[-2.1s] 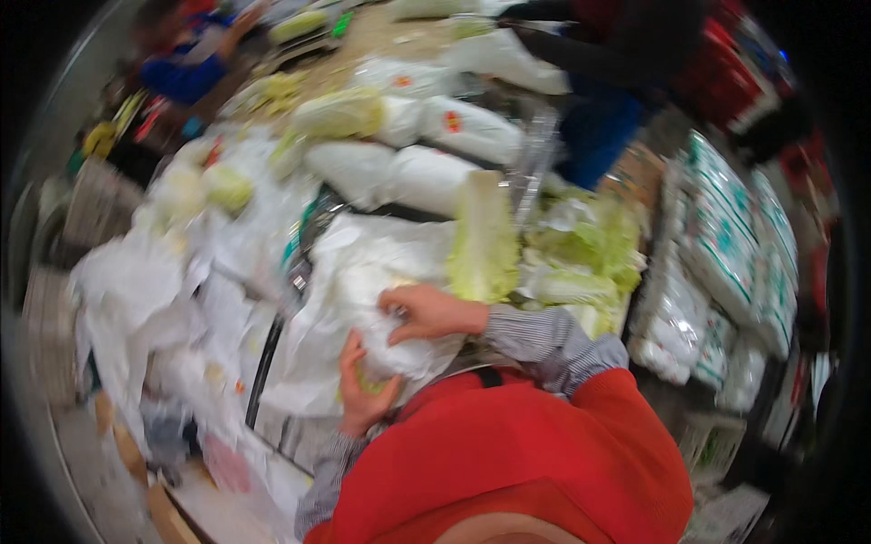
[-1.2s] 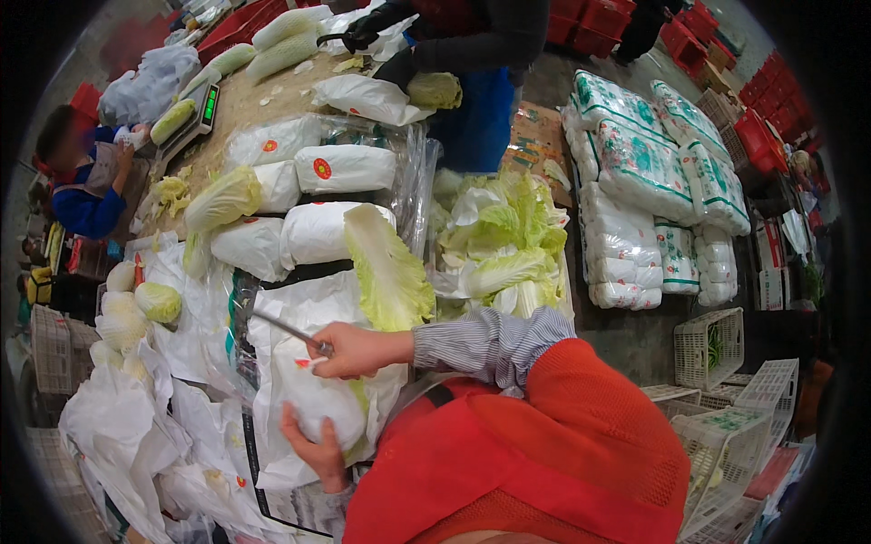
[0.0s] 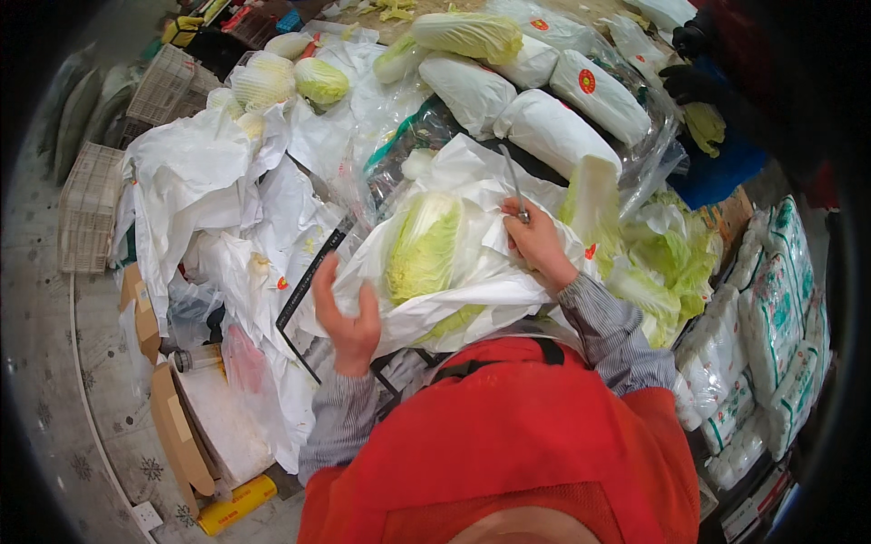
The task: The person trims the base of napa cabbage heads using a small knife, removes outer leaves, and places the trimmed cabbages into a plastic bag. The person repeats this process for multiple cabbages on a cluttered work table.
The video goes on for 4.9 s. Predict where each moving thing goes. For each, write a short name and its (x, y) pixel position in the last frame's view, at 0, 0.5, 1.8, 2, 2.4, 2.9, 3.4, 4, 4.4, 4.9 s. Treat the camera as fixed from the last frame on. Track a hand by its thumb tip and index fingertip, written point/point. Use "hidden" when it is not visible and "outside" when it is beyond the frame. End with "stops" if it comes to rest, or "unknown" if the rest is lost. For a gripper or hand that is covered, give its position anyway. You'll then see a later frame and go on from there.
small curved knife: (514, 184) (496, 214) (484, 207) (481, 206) (491, 185) (484, 156) (490, 215) (494, 227) (448, 201) (540, 197)
napa cabbage: (422, 248) (429, 253) (465, 284) (439, 265) (457, 242) (450, 218) (446, 211) (396, 194) (389, 220) (374, 121)
white paper wrapper: (463, 265) (493, 257) (481, 299) stops
outer cabbage leaf: hidden hidden hidden hidden hidden hidden (521, 183) (510, 212) stops
left hand: (367, 283)/(334, 259) (453, 264)/(427, 202) (476, 312)/(476, 257) (458, 294)/(423, 228) (447, 227)/(450, 207) (457, 238)/(425, 188) (468, 257)/(441, 171) (378, 172)/(356, 156) (294, 201)/(352, 150) (353, 92)/(367, 95)
right hand: (506, 221)/(503, 207) (494, 237)/(492, 231) (493, 255)/(493, 246) (478, 242)/(476, 235) (476, 226)/(464, 212) (478, 191)/(463, 194) (458, 225)/(477, 197) (489, 272)/(488, 270) (437, 266)/(431, 208) (521, 230)/(522, 221)

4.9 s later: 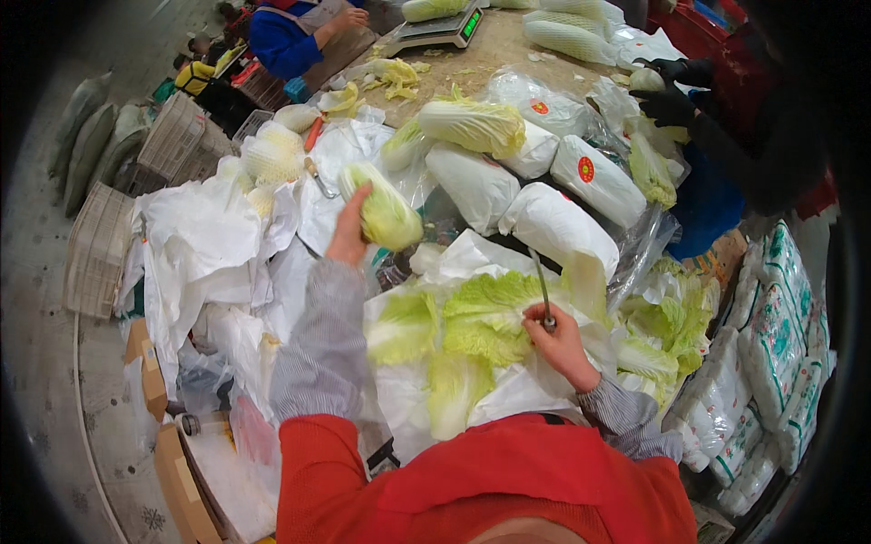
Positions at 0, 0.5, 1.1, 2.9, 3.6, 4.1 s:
small curved knife: (542, 288) (603, 198) (591, 273) (532, 307) (521, 316) (551, 283)
napa cabbage: (381, 207) (379, 120) stops
napa cabbage: (561, 228) (561, 228) (547, 258) (458, 331) (462, 317) (394, 341)
white paper wrapper: (561, 228) (561, 228) (547, 258) (422, 331) (422, 321) (461, 300)
left hand: (363, 183)/(376, 185) (533, 370)/(540, 357) (513, 260)/(500, 251) (399, 341)/(382, 318) (466, 315)/(453, 301) (360, 349)/(381, 320)
right hand: (524, 321)/(525, 312) (604, 227)/(611, 224) (565, 282)/(567, 264) (515, 317)/(516, 305) (500, 322)/(498, 316) (518, 297)/(513, 300)

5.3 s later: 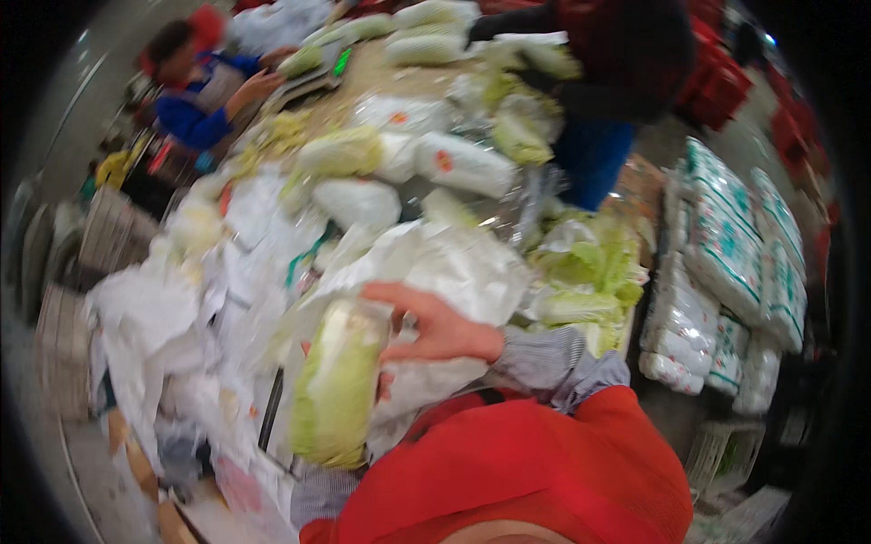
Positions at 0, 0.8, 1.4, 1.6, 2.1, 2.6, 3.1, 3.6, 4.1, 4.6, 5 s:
small curved knife: (406, 320) (388, 337) (361, 291) (383, 275) (388, 330) (387, 305) (386, 273) (399, 256) (423, 262) (485, 270) (423, 310)
napa cabbage: (339, 382) (367, 350) (378, 344) (367, 340) (368, 337) (400, 360) (374, 324) (383, 319) (332, 326) (296, 330) (327, 328)
outer cabbage leaf: hidden hidden hidden hidden hidden hidden hidden hidden (396, 310) (420, 309) hidden
left hand: (304, 351)/(369, 336) (382, 370)/(344, 316) (390, 368)/(355, 317) (380, 362)/(345, 309) (380, 362)/(349, 309) (412, 378)/(401, 325) (392, 344)/(348, 300) (408, 343)/(362, 307) (354, 330)/(298, 308) (238, 341)/(240, 314) (315, 350)/(301, 306)
right hand: (387, 354)/(369, 296) (423, 349)/(418, 337) (386, 310)/(387, 303) (410, 300)/(403, 290) (426, 339)/(420, 330) (419, 323)/(422, 318) (383, 312)/(373, 297) (403, 301)/(388, 294) (431, 305)/(425, 307) (451, 292)/(452, 232) (400, 352)/(376, 282)

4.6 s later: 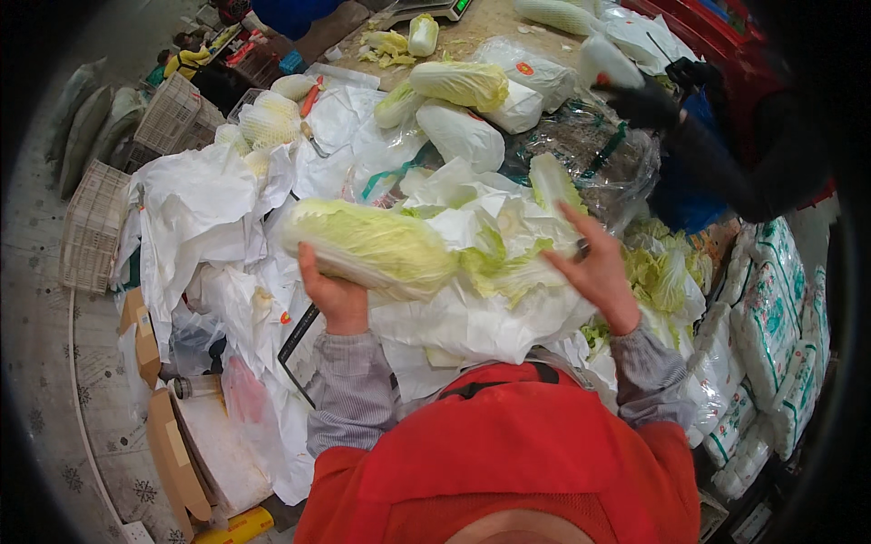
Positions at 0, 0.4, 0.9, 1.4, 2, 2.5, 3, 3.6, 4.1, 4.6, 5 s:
small curved knife: (582, 249) (520, 267) (532, 203) (470, 240) (566, 189) (522, 222) (524, 233) (518, 232) (539, 209) (474, 247) (528, 220)
napa cabbage: (369, 248) (408, 255) (395, 235) (461, 268) (421, 277) (436, 245) (458, 262) (430, 220) (430, 233) (434, 238) (471, 254)
outer cabbage leaf: hidden hidden hidden hidden (555, 238) (599, 244) (599, 244) hidden hidden hidden hidden
left hand: (301, 243)/(309, 216) (387, 274)/(380, 224) (380, 229)/(358, 209) (447, 268)/(446, 228) (375, 265)/(406, 218) (421, 262)/(425, 213) (460, 272)/(446, 221) (388, 244)/(404, 201) (446, 270)/(411, 213) (464, 259)/(408, 209) (487, 284)/(451, 223)
right hand: (543, 258)/(562, 200) (481, 303)/(479, 222) (520, 247)/(531, 207) (497, 273)/(485, 235) (571, 220)/(575, 188) (501, 268)/(500, 227) (510, 245)/(502, 214) (478, 293)/(495, 221) (530, 248)/(531, 221) (502, 292)/(494, 270) (509, 269)/(504, 232)

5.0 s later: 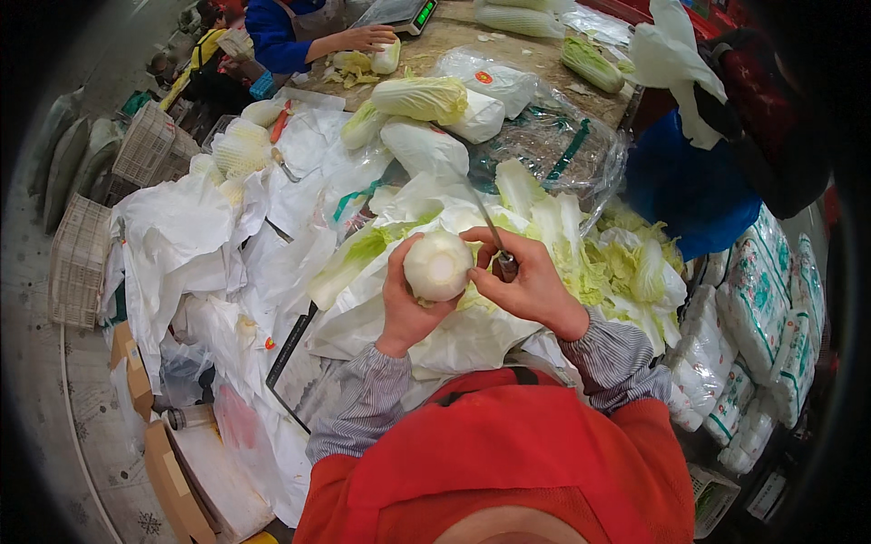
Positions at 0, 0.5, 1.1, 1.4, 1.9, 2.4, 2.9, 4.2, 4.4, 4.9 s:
small curved knife: (491, 228) (534, 224) (567, 217) (570, 219) (564, 219) (577, 201) (485, 263) (582, 282) (611, 285) (498, 214)
napa cabbage: (438, 267) (397, 271) (349, 101) (392, 59) stops
napa cabbage: (425, 151) (425, 151) (425, 151) (425, 151) (424, 150) (384, 156) (428, 282) (452, 291) (445, 290) (423, 287)
white paper wrapper: (425, 151) (425, 151) (425, 151) (425, 151) (424, 149) (384, 154) (428, 282) (490, 292) (490, 274) (483, 299)
outer cabbage leaf: hidden (501, 241) (513, 268) (514, 276) (508, 273) (503, 249) (503, 249) hidden hidden hidden
left hand: (459, 294)/(418, 239) (418, 302)/(384, 246) (320, 85)/(340, 94) (438, 116)/(414, 77) (439, 165)/(386, 144) (355, 187)/(358, 159) (409, 296)/(390, 266) (425, 313)/(397, 270) (443, 313)/(413, 266) (413, 365)/(382, 324)
right hand: (476, 278)/(468, 242) (513, 229)/(518, 216) (540, 247)/(545, 240) (541, 254)/(546, 248) (536, 253)/(541, 248) (545, 218)/(571, 177) (478, 304)/(484, 280) (553, 279)/(568, 283) (601, 278)/(606, 272) (500, 243)/(505, 219)

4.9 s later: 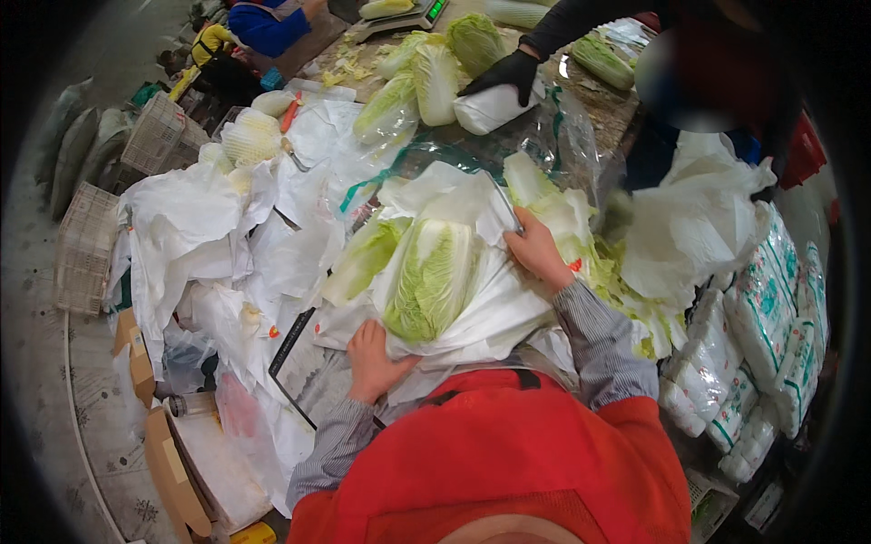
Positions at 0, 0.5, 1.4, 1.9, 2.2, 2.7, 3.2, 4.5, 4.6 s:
small curved knife: (508, 207) (513, 216) (504, 232) (504, 238) (503, 237) (492, 226) (463, 251) (469, 168) (471, 168)
napa cabbage: (430, 279) (441, 285) (443, 275) (449, 282) (459, 286) (419, 276) (412, 282) (430, 240) (437, 239)
white paper wrapper: (490, 292) (471, 264) stops
left hand: (418, 357)/(388, 315) (445, 256)/(430, 226) (425, 222)/(423, 205) (453, 232)/(439, 219) (482, 267)/(449, 220) (416, 255)/(413, 213) (421, 293)/(403, 231) (437, 286)/(377, 215) (447, 283)/(391, 213)
right hand: (509, 236)/(514, 213) (502, 250)/(496, 240) (500, 257)/(497, 252) (502, 261)/(499, 253) (501, 259)/(500, 255) (497, 255)/(496, 247) (484, 280)/(485, 269) (463, 234)/(454, 220) (460, 236)/(455, 216)

